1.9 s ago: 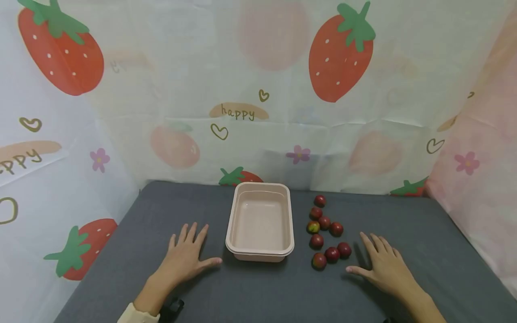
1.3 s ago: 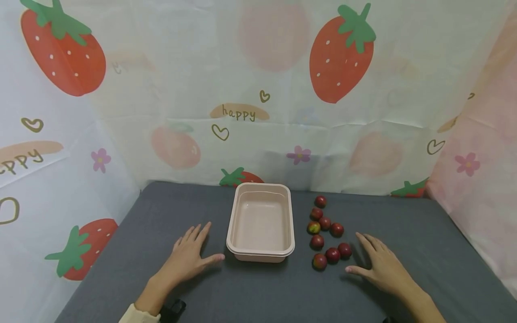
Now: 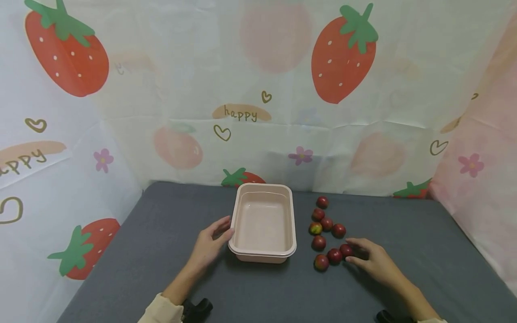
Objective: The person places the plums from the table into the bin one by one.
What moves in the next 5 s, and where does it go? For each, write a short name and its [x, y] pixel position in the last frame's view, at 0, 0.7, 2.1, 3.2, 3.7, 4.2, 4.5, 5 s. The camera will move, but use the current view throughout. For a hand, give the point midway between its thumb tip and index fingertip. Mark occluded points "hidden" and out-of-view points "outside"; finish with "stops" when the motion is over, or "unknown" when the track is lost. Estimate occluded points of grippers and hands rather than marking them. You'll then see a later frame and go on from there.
dark red plum: [346, 250] [346, 250] [350, 239] [324, 200] [307, 194] [290, 192] [284, 192] [276, 192]
right hand: [336, 243] [336, 243] [339, 233] [315, 198] [298, 190] [283, 189] [277, 190] [269, 190]

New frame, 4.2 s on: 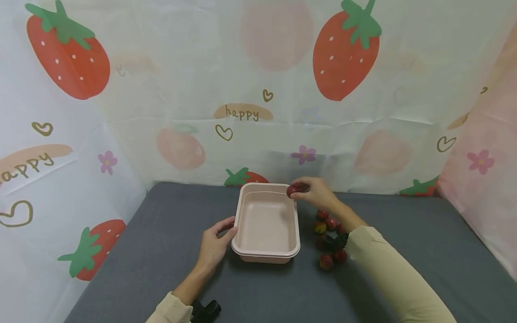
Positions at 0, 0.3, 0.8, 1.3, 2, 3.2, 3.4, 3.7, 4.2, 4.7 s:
dark red plum: [292, 191] [286, 191] [278, 191] [273, 195] [274, 210] stops
right hand: [286, 189] [279, 189] [272, 190] [267, 194] [268, 195] [333, 214] [337, 217] [336, 220] stops

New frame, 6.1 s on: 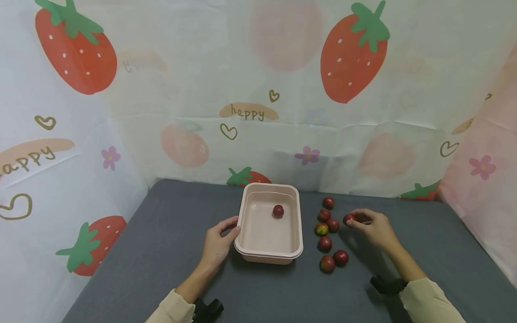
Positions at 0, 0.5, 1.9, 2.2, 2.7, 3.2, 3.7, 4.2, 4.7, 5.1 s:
dark red plum: [349, 220] [344, 208] [320, 188] [316, 187] [305, 184] [291, 184] [274, 184] [264, 187] [258, 193] [256, 198]
right hand: [339, 214] [334, 203] [312, 186] [308, 185] [298, 181] [284, 181] [269, 181] [258, 186] [252, 191] [250, 196]

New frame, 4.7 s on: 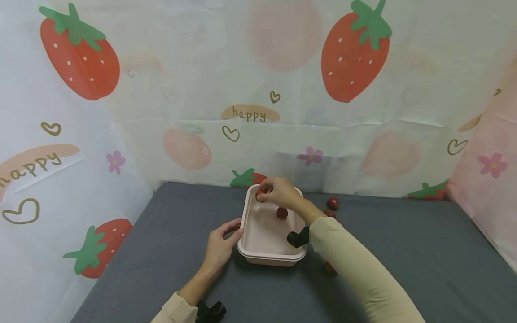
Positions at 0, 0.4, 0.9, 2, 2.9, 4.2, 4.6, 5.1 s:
dark red plum: [261, 195] [259, 199] [260, 204] [261, 210] stops
right hand: [254, 192] [253, 197] [253, 203] [256, 194] [303, 203] [335, 246] [333, 250] [333, 250]

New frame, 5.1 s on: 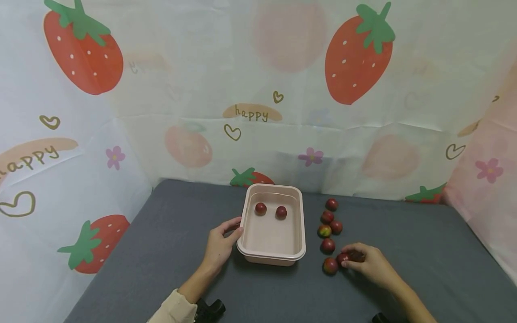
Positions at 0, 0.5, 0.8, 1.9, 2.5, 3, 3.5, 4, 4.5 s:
dark red plum: [343, 259] [343, 259] [345, 257] [342, 229] [332, 215] [324, 204] [313, 194] [298, 188] [283, 187]
right hand: [331, 251] [332, 251] [334, 248] [330, 223] [321, 209] [315, 199] [304, 190] [292, 184] [278, 184]

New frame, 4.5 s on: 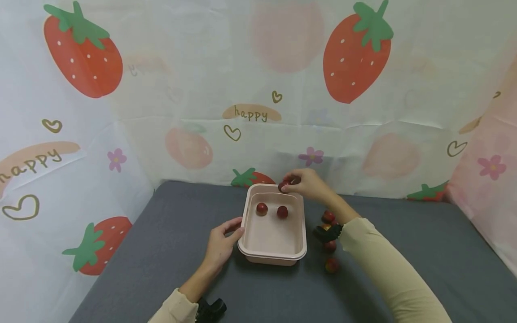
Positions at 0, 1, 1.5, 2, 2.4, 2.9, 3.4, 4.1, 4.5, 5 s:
dark red plum: [284, 187] [270, 195] [270, 199] [271, 202] [274, 207] stops
right hand: [278, 184] [264, 192] [264, 196] [263, 200] [264, 198] [260, 190] [277, 183] [318, 207] [327, 224] [330, 241]

